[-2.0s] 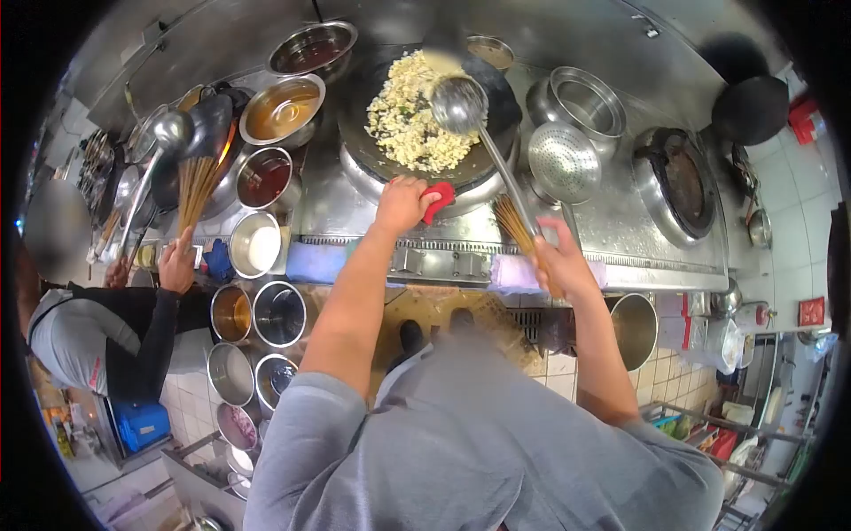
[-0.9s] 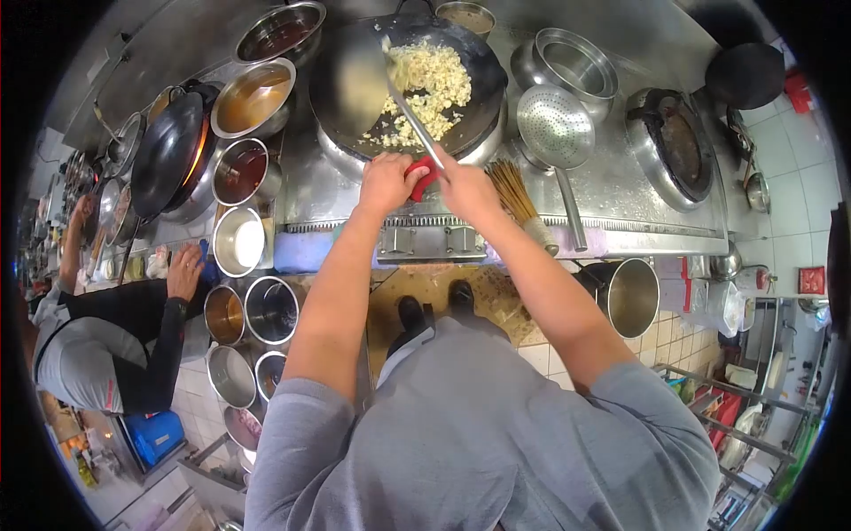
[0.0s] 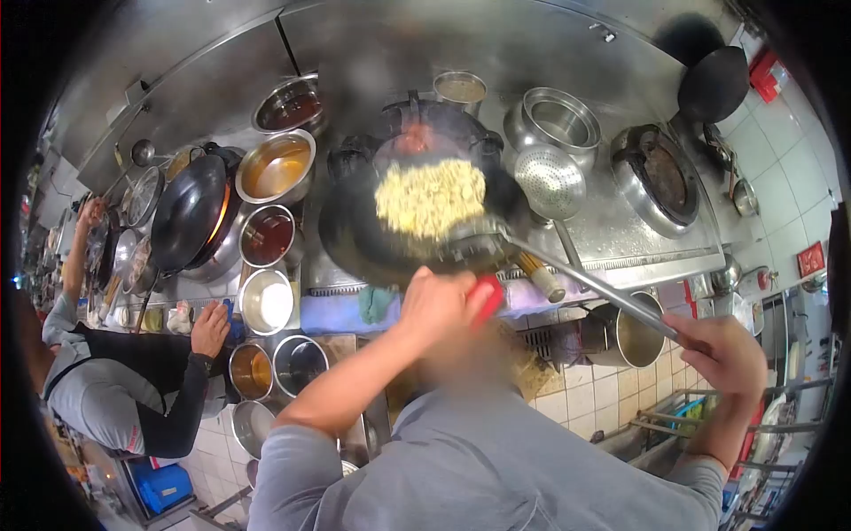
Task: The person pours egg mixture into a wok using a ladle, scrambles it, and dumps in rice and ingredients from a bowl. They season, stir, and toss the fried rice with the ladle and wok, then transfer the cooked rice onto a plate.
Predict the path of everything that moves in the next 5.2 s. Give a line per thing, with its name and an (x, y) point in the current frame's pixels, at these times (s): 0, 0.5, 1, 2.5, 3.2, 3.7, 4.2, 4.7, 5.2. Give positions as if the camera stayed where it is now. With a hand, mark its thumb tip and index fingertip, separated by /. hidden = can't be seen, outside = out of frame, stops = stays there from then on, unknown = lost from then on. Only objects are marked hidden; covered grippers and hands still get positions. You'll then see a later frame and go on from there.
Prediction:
black wok: (423, 219) (422, 189) (420, 168) (424, 159) (420, 166) (421, 155) (420, 171) (414, 214) (402, 171)
long steel ladle: (565, 269) (480, 211) (479, 203) (434, 186) (494, 195) (489, 229) (472, 202) (552, 279) (487, 220)
red cloth: (487, 297) (477, 280) (466, 257) (444, 237) (442, 239) (442, 233) (466, 256) (465, 247) (465, 238)
left hand: (485, 278)/(461, 286) (481, 274)/(464, 275) (473, 264)/(458, 267) (445, 234)/(430, 232) (437, 233)/(425, 235) (447, 233)/(432, 234) (471, 264)/(456, 271) (499, 276)/(472, 280) (467, 241)/(452, 244)
right hand: (676, 346)/(655, 304) (550, 278)/(537, 245) (553, 261)/(538, 238) (474, 231)/(466, 214) (545, 242)/(538, 219) (561, 310)/(552, 273) (532, 269)/(521, 242) (654, 334)/(633, 300) (553, 298)/(547, 264)

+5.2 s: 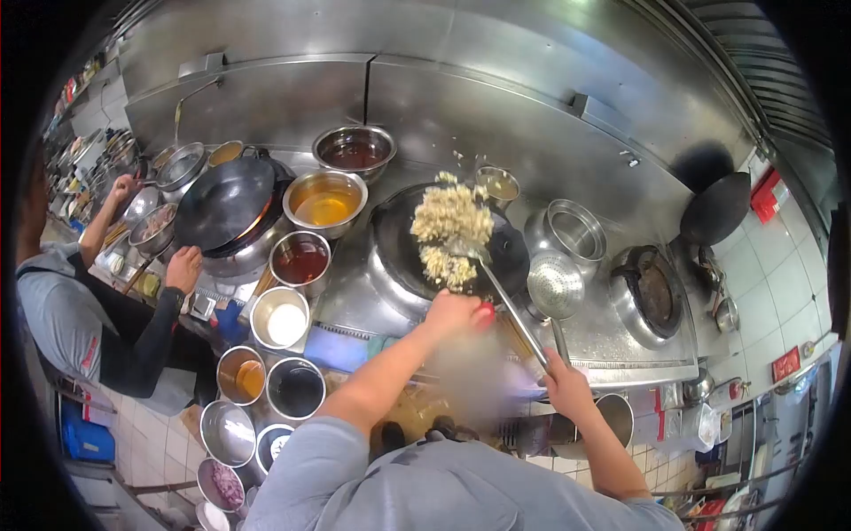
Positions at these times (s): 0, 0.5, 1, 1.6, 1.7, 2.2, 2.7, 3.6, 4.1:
black wok: (449, 244) (452, 239) (460, 239) (466, 276) (461, 250) (456, 278) (458, 248) (459, 237) (466, 237)
long steel ladle: (508, 303) (481, 262) (470, 259) (544, 332) (509, 301) (554, 349) (515, 304) (523, 271) (501, 293)
red cloth: (485, 313) (463, 309) (462, 310) (498, 322) (478, 316) (479, 318) (481, 320) (444, 305) (470, 312)
left hand: (488, 316)/(473, 316) (461, 307)/(454, 302) (465, 310)/(449, 309) (498, 322)/(478, 322) (484, 324)/(469, 327) (491, 351)/(469, 352) (486, 328)/(470, 326) (447, 304)/(434, 299) (471, 307)/(457, 305)
right hand: (548, 376)/(549, 346) (507, 321)/(512, 301) (495, 315)/(497, 300) (617, 392)/(603, 365) (563, 356)/(553, 334) (621, 396)/(606, 368) (553, 361)/(551, 343) (572, 306)/(565, 293) (541, 357)/(538, 336)

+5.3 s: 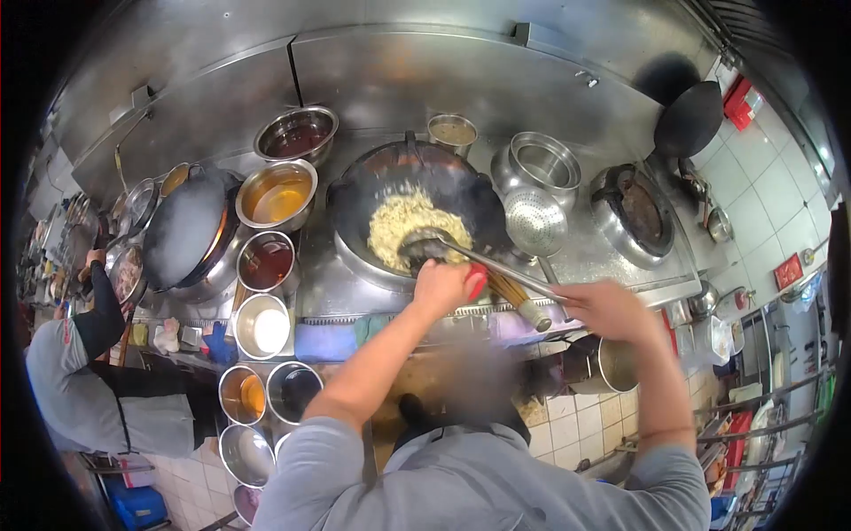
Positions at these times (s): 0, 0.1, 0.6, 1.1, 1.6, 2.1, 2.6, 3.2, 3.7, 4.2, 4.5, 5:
black wok: (416, 216) (418, 212) (422, 242) (413, 203) (416, 198) (426, 195) (417, 196) (420, 198) (416, 207) (421, 240) (418, 211) (418, 196)
long steel ladle: (495, 267) (466, 246) (526, 294) (496, 266) (464, 171) (462, 189) (496, 201) (485, 255) (479, 256) (535, 301) (464, 228) (476, 215)
red cloth: (476, 279) (465, 290) (480, 299) (449, 273) (417, 271) (424, 272) (420, 272) (452, 270) (458, 285) (470, 308) (463, 290) (450, 266)
left hand: (480, 280)/(464, 285) (474, 296)/(462, 301) (485, 298)/(465, 300) (453, 278)/(437, 281) (420, 270)/(408, 266) (427, 271)/(411, 270) (419, 270)/(409, 266) (452, 270)/(440, 270) (464, 294)/(452, 295) (473, 309)/(455, 314) (469, 292)/(456, 297) (441, 268)/(440, 262)
right hand: (572, 314)/(554, 290) (526, 307)/(516, 286) (612, 335)/(593, 310) (550, 321)/(545, 295) (522, 202)/(510, 183) (518, 224)/(507, 206) (544, 244)/(535, 223) (552, 337)/(545, 304) (548, 308)/(531, 284) (623, 343)/(603, 316) (528, 284)/(516, 259) (538, 222)/(524, 214)

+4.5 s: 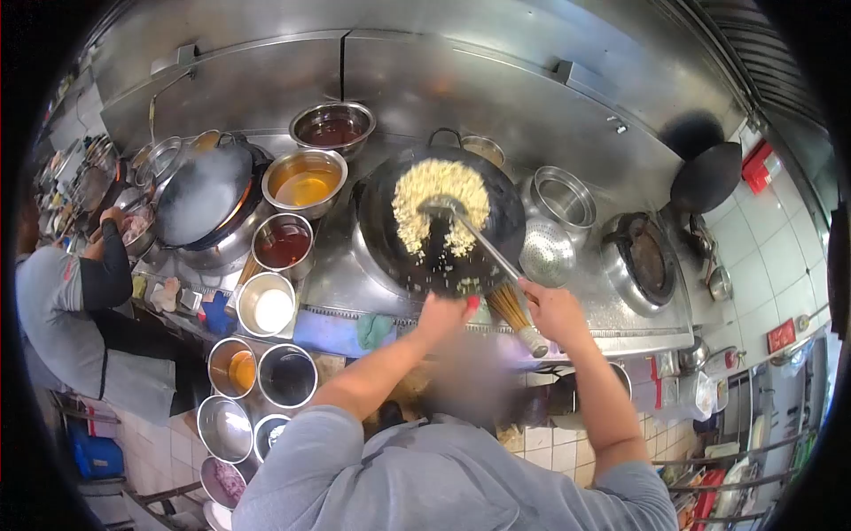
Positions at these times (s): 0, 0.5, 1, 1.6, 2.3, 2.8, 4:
black wok: (443, 222) (444, 208) (451, 209) (447, 210) (456, 215) (447, 269) (446, 254)
long steel ladle: (485, 244) (502, 234) (509, 159) (523, 183) (522, 238) (538, 260) (519, 243)
red cloth: (472, 304) (462, 280) (458, 285) (455, 281) (468, 286) (484, 351) hidden
left hand: (478, 307)/(464, 310) (454, 280)/(453, 275) (456, 286)/(445, 280) (458, 283)/(440, 283) (475, 296)/(458, 299) (487, 350)/(465, 350) (491, 356)/(473, 348)
right hand: (536, 307)/(528, 282) (557, 249)/(545, 240) (559, 96)/(557, 115) (521, 114)/(528, 128) (593, 211)/(593, 229) (605, 206)/(604, 229) (589, 202)/(587, 220)

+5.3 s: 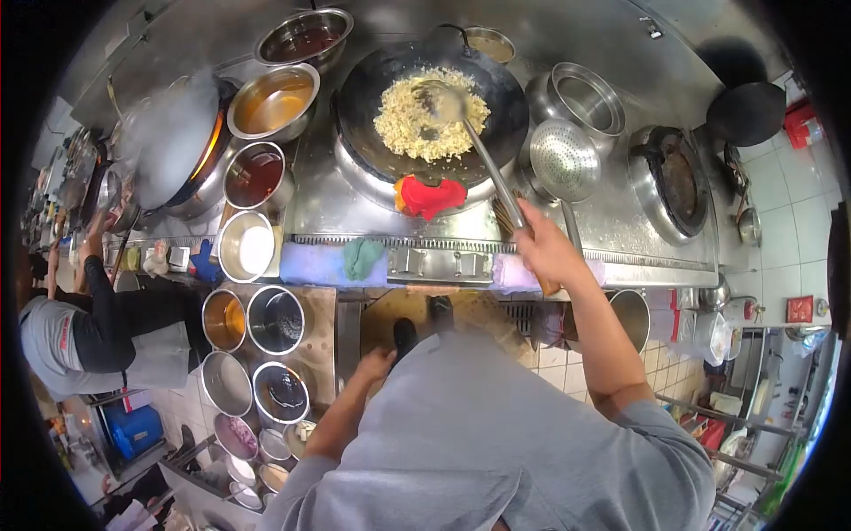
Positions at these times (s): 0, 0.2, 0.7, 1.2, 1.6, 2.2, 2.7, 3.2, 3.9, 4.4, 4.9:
black wok: (431, 115) (431, 115) (437, 112) (436, 113) (435, 113) (430, 172) (431, 135) (430, 126) (424, 111) (436, 110) (433, 111)
long steel ladle: (484, 157) (472, 162) (504, 108) (471, 132) (473, 117) (571, 265) (493, 185) (479, 155) (490, 106) (510, 120) (501, 172)
red cloth: (429, 196) (429, 196) (455, 195) (444, 200) (448, 199) (491, 267) (473, 233) (453, 215) (429, 193) (448, 194) (446, 196)
left hand: (396, 346)/(389, 353) (435, 265)/(425, 261) (461, 196)/(444, 195) (447, 203)/(432, 196) (448, 197)/(434, 195) (491, 259)/(463, 257) (480, 249)/(458, 248) (479, 239)/(461, 241) (431, 197)/(419, 190) (449, 196)/(434, 192) (445, 194)/(430, 193)
right hand: (515, 233)/(511, 207) (522, 241)/(521, 207) (556, 169)/(549, 143) (507, 192)/(505, 165) (508, 183)/(508, 158) (661, 351)/(647, 303) (555, 276)/(548, 236) (540, 249)/(534, 216) (543, 168)/(538, 144) (533, 189)/(528, 173) (532, 234)/(531, 208)

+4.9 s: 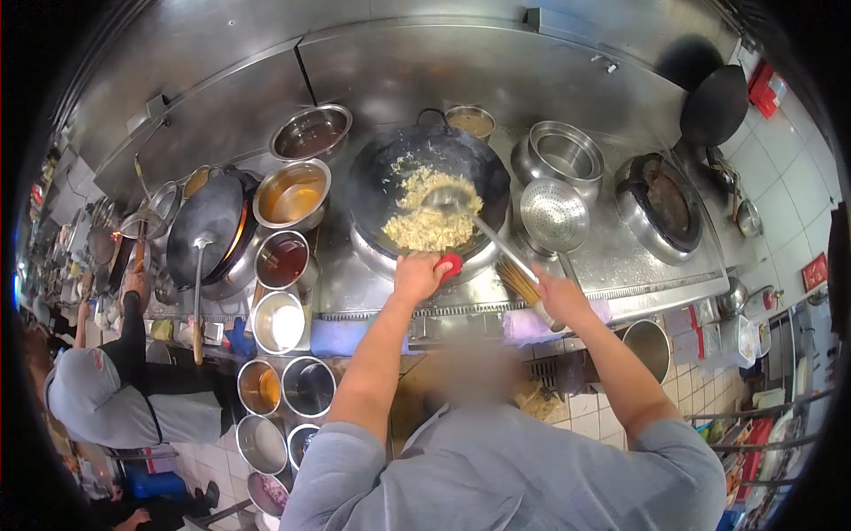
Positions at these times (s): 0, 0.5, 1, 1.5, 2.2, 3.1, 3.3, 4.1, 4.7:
black wok: (428, 194) (429, 188) (427, 205) (425, 239) (422, 192) (424, 195) (430, 194) (437, 194) (438, 194)
long steel ladle: (492, 236) (486, 251) (480, 236) (542, 294) (501, 246) (449, 228) (454, 193) (469, 211) (487, 180)
red cloth: (449, 265) (452, 268) (468, 288) (483, 294) (454, 260) stops
left hand: (448, 264)/(435, 265) (454, 268)/(443, 271) (475, 294)/(459, 298) (484, 290)/(461, 295) (456, 263)/(445, 261) stops
right hand: (528, 285)/(523, 263) (553, 330)/(546, 298) (547, 294)/(531, 269) (639, 342)/(615, 309) (569, 303)/(559, 276) (500, 259)/(491, 254) (493, 237)/(492, 228) (497, 248)/(497, 239) (515, 235)/(516, 220)

